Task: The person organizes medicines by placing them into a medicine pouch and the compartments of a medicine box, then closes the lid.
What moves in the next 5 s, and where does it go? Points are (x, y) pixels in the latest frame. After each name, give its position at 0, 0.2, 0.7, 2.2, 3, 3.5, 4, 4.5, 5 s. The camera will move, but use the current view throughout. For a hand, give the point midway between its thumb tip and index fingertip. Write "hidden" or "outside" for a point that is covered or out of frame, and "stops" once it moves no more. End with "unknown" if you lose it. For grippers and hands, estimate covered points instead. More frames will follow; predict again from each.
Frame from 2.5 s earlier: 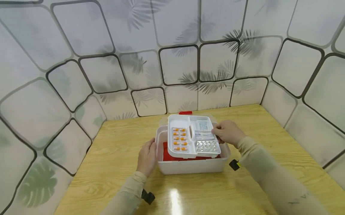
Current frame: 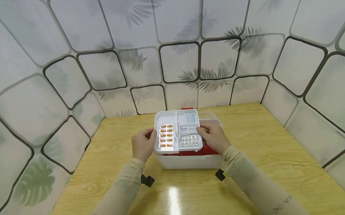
white compartment tray with pill packs: (177, 131) (177, 134) (179, 136) stops
left hand: (156, 129) (157, 131) (157, 135) (157, 137) (157, 137) (157, 137) (157, 137) (156, 134) (156, 123)
right hand: (195, 127) (195, 130) (195, 132) (195, 135) (194, 136) (194, 135) (195, 136) (203, 125) (217, 123)

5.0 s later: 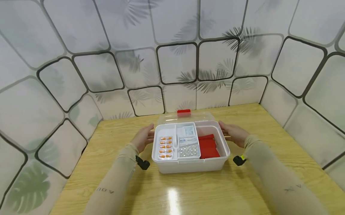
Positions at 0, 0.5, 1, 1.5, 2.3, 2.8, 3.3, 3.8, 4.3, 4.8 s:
white medicine box with clear lid and red latch: (190, 149) (190, 148) (191, 148) (191, 147) (191, 148) (190, 149) (192, 151) (189, 145) (187, 128) (186, 126)
left hand: (154, 125) (158, 126) (157, 123) (158, 121) (155, 121) (150, 117) (152, 132) (156, 138) (157, 124) (162, 123)
right hand: (216, 125) (211, 124) (212, 121) (213, 115) (214, 114) (218, 118) (226, 131) (220, 133) (213, 120) (209, 119)

